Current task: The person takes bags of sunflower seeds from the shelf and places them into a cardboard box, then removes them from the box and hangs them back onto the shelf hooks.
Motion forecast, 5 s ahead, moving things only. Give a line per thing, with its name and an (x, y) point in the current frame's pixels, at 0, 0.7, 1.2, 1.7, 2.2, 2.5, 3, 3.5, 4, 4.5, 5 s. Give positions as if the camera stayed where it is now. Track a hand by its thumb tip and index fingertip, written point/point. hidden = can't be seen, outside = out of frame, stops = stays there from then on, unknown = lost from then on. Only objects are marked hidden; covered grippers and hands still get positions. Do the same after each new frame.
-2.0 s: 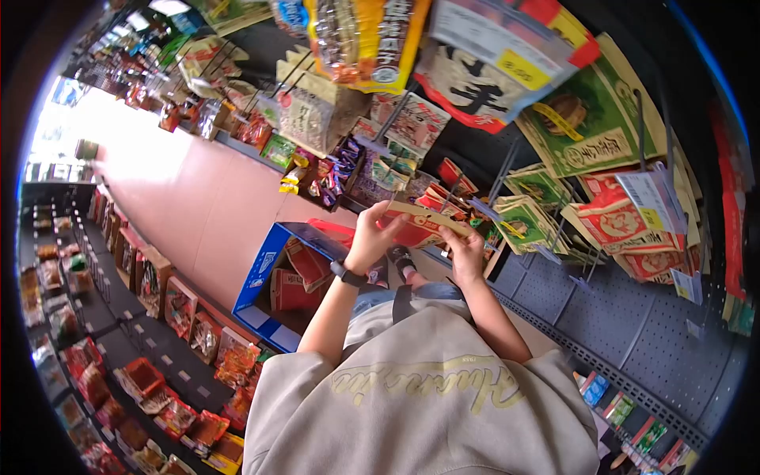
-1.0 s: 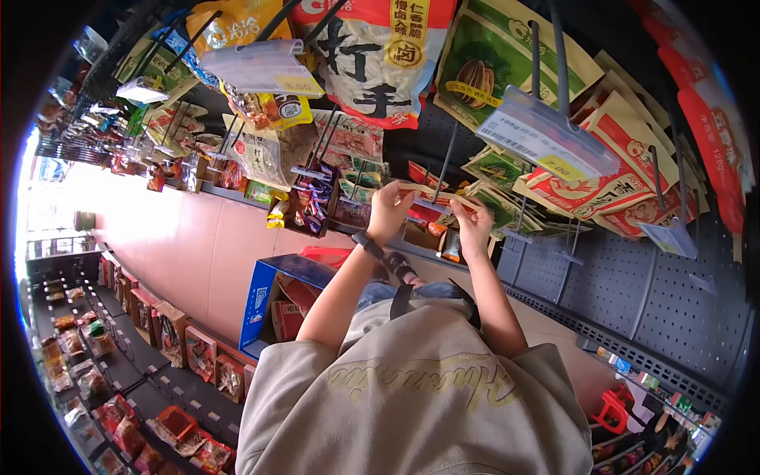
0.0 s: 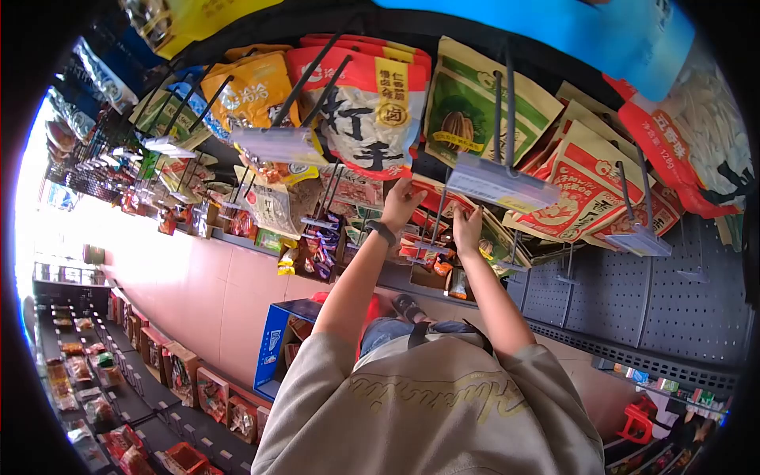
red seed bags with tan edges: (310, 333) (310, 333) (306, 337) (304, 333) (300, 347) (292, 346) (382, 293) (424, 263) (431, 253) (431, 236) (435, 211)
left hand: (424, 194)/(417, 179) (308, 354)/(306, 348) (305, 352)/(298, 351) (303, 337)/(305, 338) (286, 357)/(280, 355) (272, 351)/(273, 340) (363, 289)/(362, 277) (410, 244)/(411, 247) (413, 235)/(416, 237) (420, 214)/(420, 212) (423, 193)/(420, 189)
right hand: (452, 203)/(467, 200) (350, 332)/(354, 339) (311, 341)/(315, 338) (301, 334)/(311, 326) (299, 342)/(299, 341) (296, 339)/(297, 339) (393, 292)/(392, 286) (448, 258)/(449, 256) (449, 251)/(452, 247) (450, 229)/(449, 229) (455, 207)/(454, 209)

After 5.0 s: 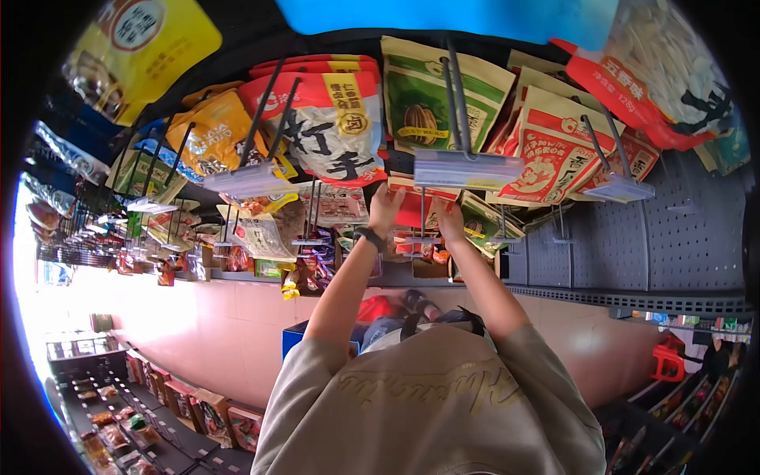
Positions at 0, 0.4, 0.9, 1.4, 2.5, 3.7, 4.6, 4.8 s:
red seed bags with tan edges: (331, 378) (331, 378) (331, 378) (332, 373) (298, 358) (418, 234) (416, 206) (416, 206)
left hand: (403, 189)/(399, 186) (377, 272)/(371, 258) (318, 357)/(315, 352) (318, 386)/(307, 387) (283, 378)/(265, 372) (404, 232)/(398, 234) (393, 220)/(387, 209) (380, 252)/(377, 241)
right hand: (437, 196)/(437, 197) (401, 280)/(403, 282) (323, 348)/(325, 348) (311, 370)/(304, 363) (304, 357)/(303, 353) (449, 231)/(450, 229) (441, 239)/(446, 230) (443, 277)/(442, 268)

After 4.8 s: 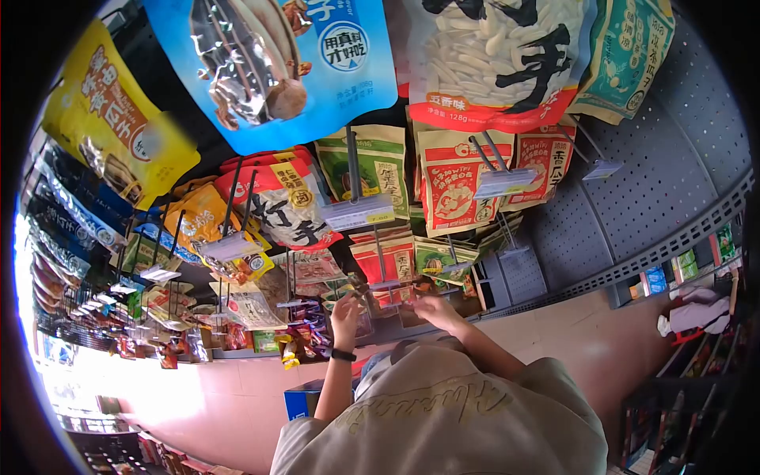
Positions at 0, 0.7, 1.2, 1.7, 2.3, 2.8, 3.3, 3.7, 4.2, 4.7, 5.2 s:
red and tan illustrated seed bags: (462, 182) (462, 182) (468, 187) (483, 234) (449, 264) (332, 380) (314, 417) (321, 401) (315, 402) hidden hidden
left hand: (355, 303)/(351, 294) (380, 256)/(378, 247) (429, 191)/(419, 182) (436, 227)/(430, 219) (402, 269)/(398, 266) (304, 401)/(300, 398) (310, 437)/(293, 436) (342, 405)/(329, 398) (326, 405)/(319, 400) (345, 339)/(347, 330) (437, 201)/(422, 173)
right hand: (415, 313)/(414, 306) (501, 206)/(516, 193) (507, 174)/(512, 170) (530, 211)/(532, 215) (491, 252)/(499, 242) (347, 379)/(348, 369) (308, 408)/(309, 408) (327, 400)/(330, 397) (330, 403)/(326, 401) (447, 277)/(445, 270) (499, 184)/(512, 156)

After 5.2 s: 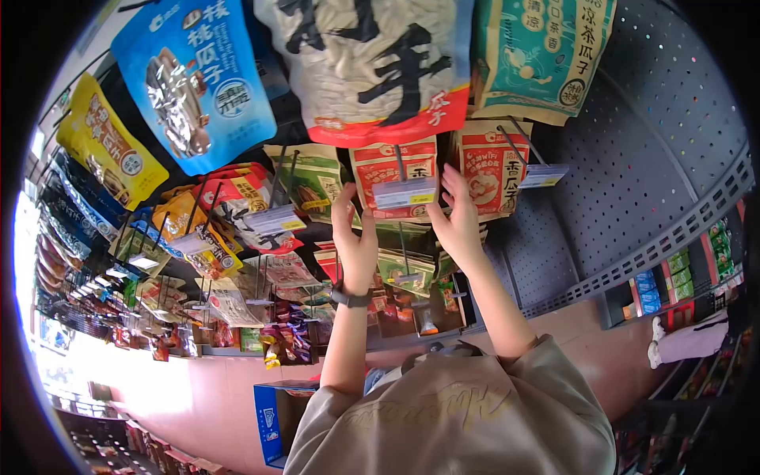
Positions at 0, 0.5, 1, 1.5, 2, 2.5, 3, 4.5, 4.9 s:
red and tan illustrated seed bags: (397, 176) (395, 186) (402, 219) (408, 242) (406, 244) (386, 286) (319, 358) (295, 400) hidden
left hand: (367, 213)/(352, 187) (369, 203)/(353, 180) (363, 215)/(354, 206) (366, 243)/(359, 233) (365, 252)/(357, 241) (350, 299)/(347, 293) (286, 371)/(286, 370) (306, 406)/(303, 402) (269, 345)/(266, 335)
right hand: (429, 196)/(447, 167) (435, 179)/(440, 165) (441, 191)/(445, 182) (450, 214)/(453, 208) (449, 224)/(453, 220) (419, 274)/(418, 250) (325, 356)/(324, 345) (296, 409)/(300, 402) (291, 342)/(289, 336)

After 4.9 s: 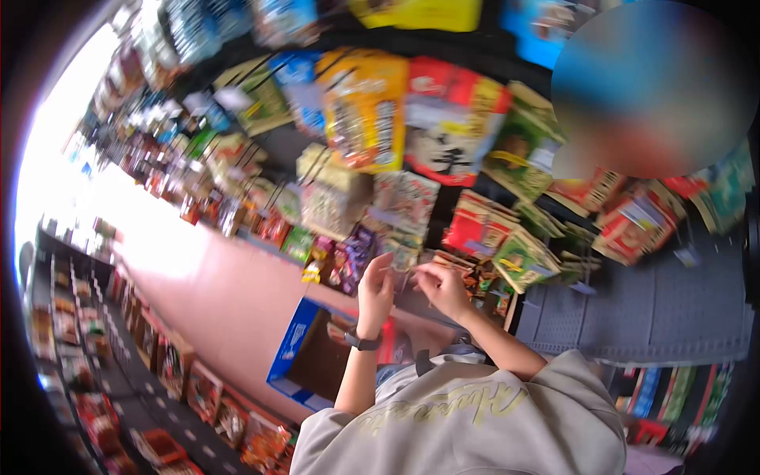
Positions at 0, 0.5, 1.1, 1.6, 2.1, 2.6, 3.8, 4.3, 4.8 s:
red and tan illustrated seed bags: (590, 190) (594, 181) (588, 190) (597, 223) (601, 238) (579, 244) (296, 345) (331, 345) (342, 348)
left hand: (392, 269)/(391, 256) (601, 193)/(604, 165) (596, 192)/(586, 154) (592, 204)/(589, 177) (597, 208)/(592, 198) (563, 221)/(559, 213) (282, 341)/(262, 335) (333, 343)/(332, 338) (312, 340)/(293, 339)
right hand: (418, 277)/(415, 268) (614, 207)/(633, 192) (624, 196)/(631, 189) (634, 225)/(633, 221) (639, 236)/(634, 233) (613, 239)/(612, 235) (310, 342)/(308, 339) (343, 347)/(347, 347) (329, 331)/(331, 327)

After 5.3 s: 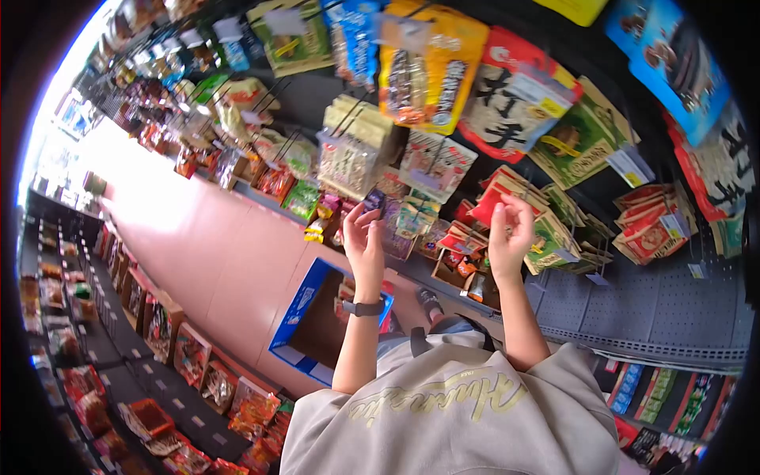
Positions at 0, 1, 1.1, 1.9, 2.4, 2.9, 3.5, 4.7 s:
green sunflower seed bags: (578, 140) (580, 137) (578, 141) (587, 196) (578, 207) (546, 218) (336, 320) (325, 319)
left hand: (375, 221)/(364, 205) (575, 159)/(556, 126) (566, 161)/(549, 132) (576, 207)/(560, 186) (570, 220)/(552, 195) (526, 230)/(511, 209) (321, 342)/(308, 329) (335, 330)/(326, 322)
right hand: (498, 206)/(501, 201) (604, 155)/(601, 153) (608, 158)/(604, 157) (626, 204)/(620, 193) (619, 221)/(610, 204) (578, 227)/(576, 210) (370, 309)/(366, 303) (348, 328)/(357, 327)

